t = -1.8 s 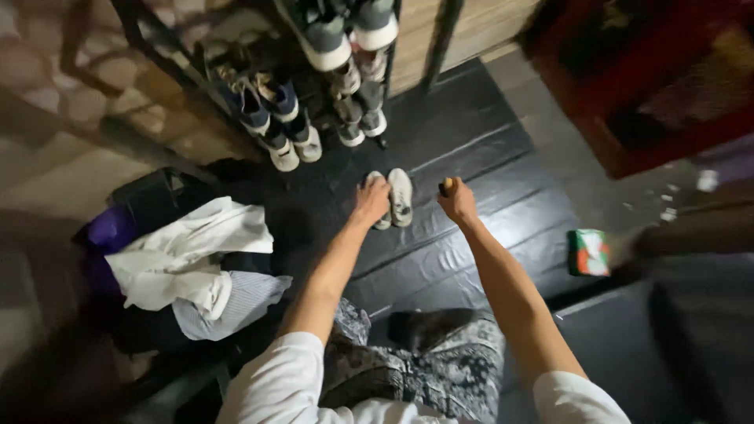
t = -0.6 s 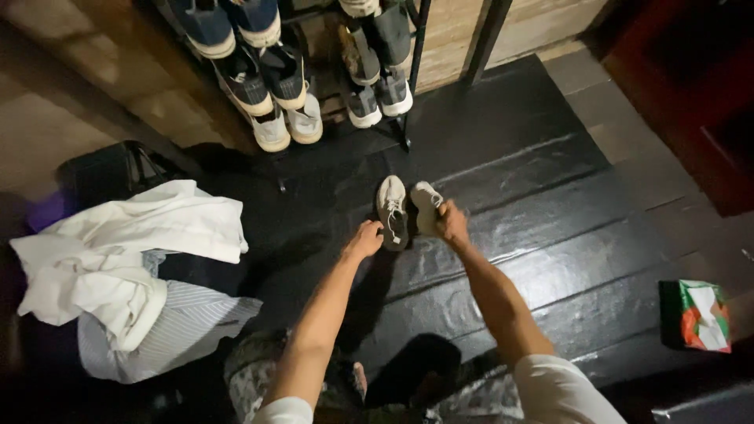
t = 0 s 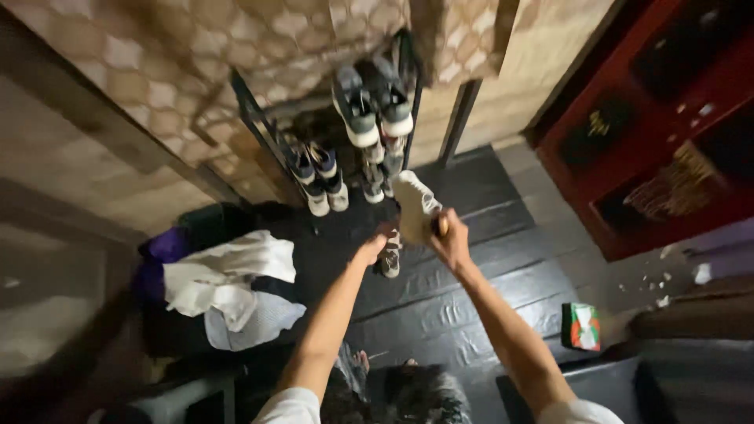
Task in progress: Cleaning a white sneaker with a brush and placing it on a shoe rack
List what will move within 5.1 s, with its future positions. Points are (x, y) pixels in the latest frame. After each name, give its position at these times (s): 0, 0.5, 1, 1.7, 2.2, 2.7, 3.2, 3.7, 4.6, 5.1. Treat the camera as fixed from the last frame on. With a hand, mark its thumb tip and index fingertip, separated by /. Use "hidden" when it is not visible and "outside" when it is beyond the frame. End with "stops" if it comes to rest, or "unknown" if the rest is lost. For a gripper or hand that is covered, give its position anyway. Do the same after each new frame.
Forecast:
white knit sneaker: (416, 207) (387, 192) (352, 126) (332, 76) outside outside (295, 9) (292, 16) outside outside
wooden shoe brush: (441, 224) (419, 294) (451, 202) (392, 23) (389, 36) outside outside (423, 0) (464, 84) outside
left hand: (393, 223)/(399, 219) (397, 212)/(358, 163) (357, 148)/(316, 104) (358, 120)/(331, 55) (340, 68)/outside (351, 67)/outside (348, 85)/(348, 9) (355, 94)/(357, 17) (437, 36)/(426, 1) (465, 52)/outside
right hand: (427, 223)/(437, 214) (414, 284)/(406, 276) (461, 205)/(467, 169) (385, 50)/outside (383, 58)/outside (412, 29)/outside (433, 19)/outside (407, 35)/outside (461, 95)/(486, 61) outside

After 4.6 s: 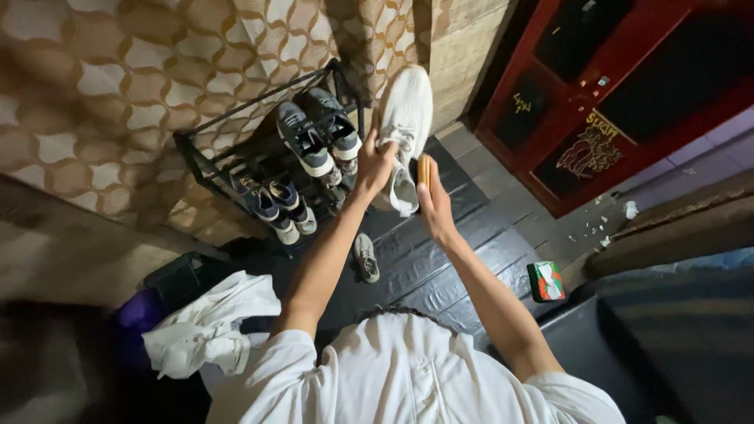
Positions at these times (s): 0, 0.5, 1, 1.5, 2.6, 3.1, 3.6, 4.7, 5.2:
white knit sneaker: (404, 138) (425, 152) (378, 114) (391, 135) (391, 136) (396, 119) (408, 111) (417, 124) (409, 129)
wooden shoe brush: (422, 174) (469, 79) (420, 190) (425, 170) (427, 165) (434, 153) (442, 148) (443, 161) (445, 165)
left hand: (396, 145)/(381, 116) (420, 163)/(399, 117) (369, 126)/(351, 101) (379, 144)/(354, 110) (371, 162)/(369, 154) (405, 174)/(382, 163) (413, 171)/(406, 166) (407, 157)/(412, 144) (392, 155)/(384, 147)
right hand: (422, 184)/(433, 155) (462, 89)/(488, 56) (422, 190)/(424, 165) (402, 201)/(425, 144) (410, 180)/(432, 149) (414, 171)/(445, 135) (424, 166)/(456, 129) (424, 181)/(454, 138) (425, 182)/(457, 142)

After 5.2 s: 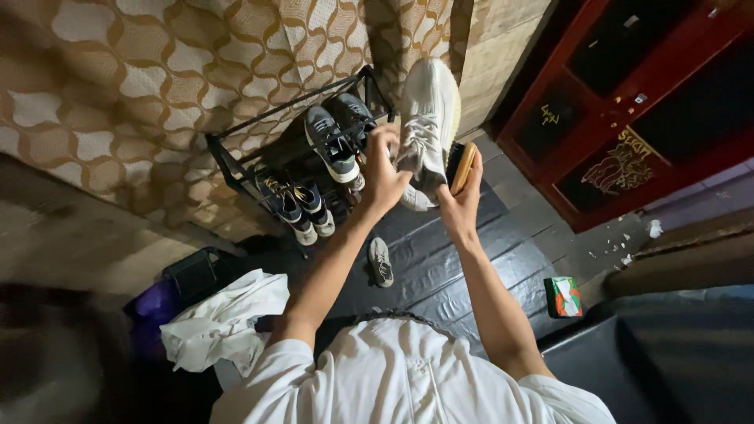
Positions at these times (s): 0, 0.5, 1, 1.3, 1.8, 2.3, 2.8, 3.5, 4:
white knit sneaker: (426, 130) (407, 125) (386, 127) (390, 135) (402, 141) (382, 132) (402, 154) (388, 156) (381, 147)
wooden shoe brush: (461, 167) (444, 176) (434, 173) (466, 149) (430, 109) (404, 160) (426, 71) (416, 140) (407, 160)
left hand: (408, 155)/(401, 146) (385, 137)/(380, 107) (388, 142)/(367, 115) (375, 150)/(379, 135) (390, 156)/(386, 119) (359, 156)/(368, 126) (375, 169)/(392, 135) (366, 167)/(374, 135) (357, 158)/(368, 129)
right hand: (440, 183)/(474, 145) (430, 180)/(453, 154) (427, 189)/(429, 156) (445, 157)/(451, 127) (431, 115)/(448, 78) (407, 170)/(416, 137) (425, 81)/(439, 38) (412, 156)/(424, 116) (400, 166)/(413, 141)

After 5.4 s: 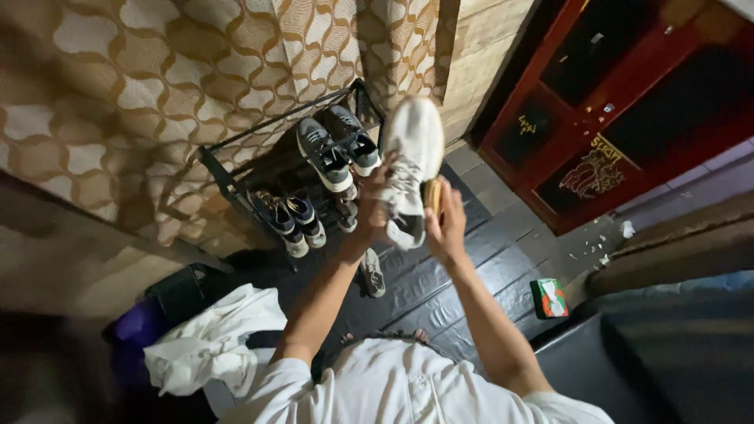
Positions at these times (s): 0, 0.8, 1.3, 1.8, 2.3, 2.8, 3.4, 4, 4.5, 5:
white knit sneaker: (409, 172) (431, 142) (461, 178) (412, 138) (424, 144) (403, 136) (383, 152) (416, 181) (425, 167) (417, 153)
wooden shoe brush: (432, 200) (456, 197) (496, 128) (445, 190) (452, 111) (424, 158) (438, 191) (457, 44) (477, 118) (445, 187)
left hand: (392, 185)/(394, 154) (417, 156)/(415, 127) (452, 193)/(453, 158) (395, 152)/(392, 130) (425, 171)/(406, 127) (386, 171)/(381, 120) (385, 180)/(366, 151) (397, 200)/(399, 167) (399, 178)/(408, 148) (403, 165)/(397, 134)
right hand: (430, 207)/(445, 177) (457, 198)/(458, 175) (490, 133)/(510, 103) (445, 194)/(445, 168) (449, 120)/(465, 87) (421, 171)/(433, 139) (434, 197)/(449, 168) (461, 59)/(475, 17) (468, 125)/(493, 95) (440, 190)/(459, 164)

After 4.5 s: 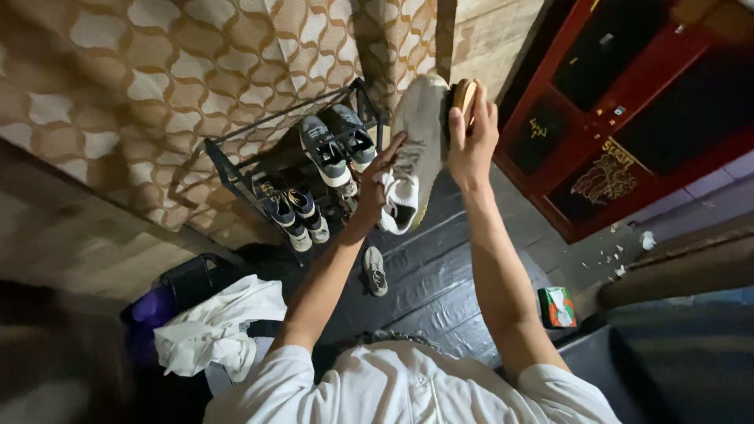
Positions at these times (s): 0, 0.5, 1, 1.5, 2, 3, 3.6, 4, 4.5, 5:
white knit sneaker: (415, 153) (408, 139) (383, 119) (387, 116) (390, 125) (414, 131) (413, 138) (412, 145) (429, 164) (424, 155)
wooden shoe brush: (463, 104) (435, 173) (438, 169) (437, 174) (453, 184) (453, 169) (452, 157) (451, 159) (487, 113) (455, 153)
left hand: (388, 163)/(399, 135) (394, 151)/(389, 121) (384, 130)/(360, 110) (384, 124)/(358, 106) (384, 132)/(361, 114) (416, 151)/(401, 112) (413, 159)/(400, 118) (412, 167)/(401, 126) (400, 190)/(424, 143) (418, 171)/(402, 139)
right hand: (455, 110)/(479, 81) (430, 176)/(448, 150) (430, 176)/(447, 151) (436, 182)/(457, 155) (445, 195)/(466, 167) (452, 174)/(462, 149) (451, 163)/(458, 140) (449, 163)/(458, 142) (482, 112)/(500, 88) (448, 161)/(473, 130)

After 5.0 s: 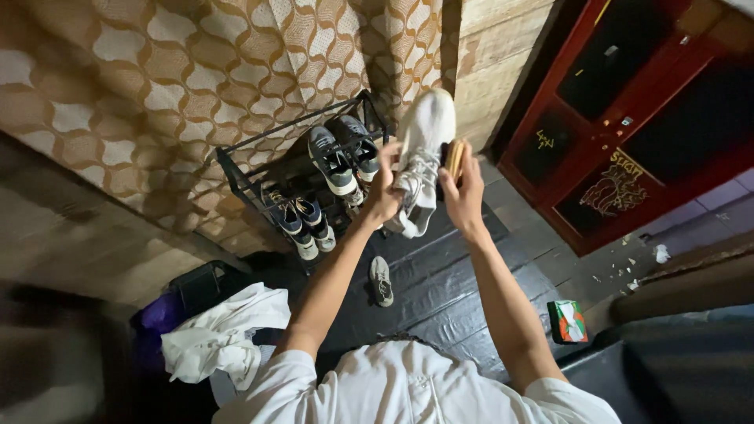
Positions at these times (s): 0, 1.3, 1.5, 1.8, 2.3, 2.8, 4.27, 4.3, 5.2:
white knit sneaker: (422, 161) (411, 162) (415, 173) (413, 174) (402, 177) (450, 214) (541, 330) (541, 332) (524, 310)
wooden shoe brush: (454, 160) (460, 147) (429, 150) (469, 148) (526, 369) stops
left hand: (417, 177)/(401, 146) (375, 159)/(383, 153) (389, 171)/(400, 166) (386, 172)/(392, 170) (376, 173)/(384, 165) (414, 221)/(414, 210) (524, 323)/(526, 302) (526, 323)/(528, 303) (521, 311)/(516, 280)
right hand: (446, 168)/(470, 137) (454, 160)/(475, 134) (427, 169)/(442, 138) (468, 158)/(486, 134) (472, 175)/(474, 153) (484, 212)/(471, 203) (586, 355)/(579, 354) (582, 349)/(571, 349) (546, 302)/(542, 303)

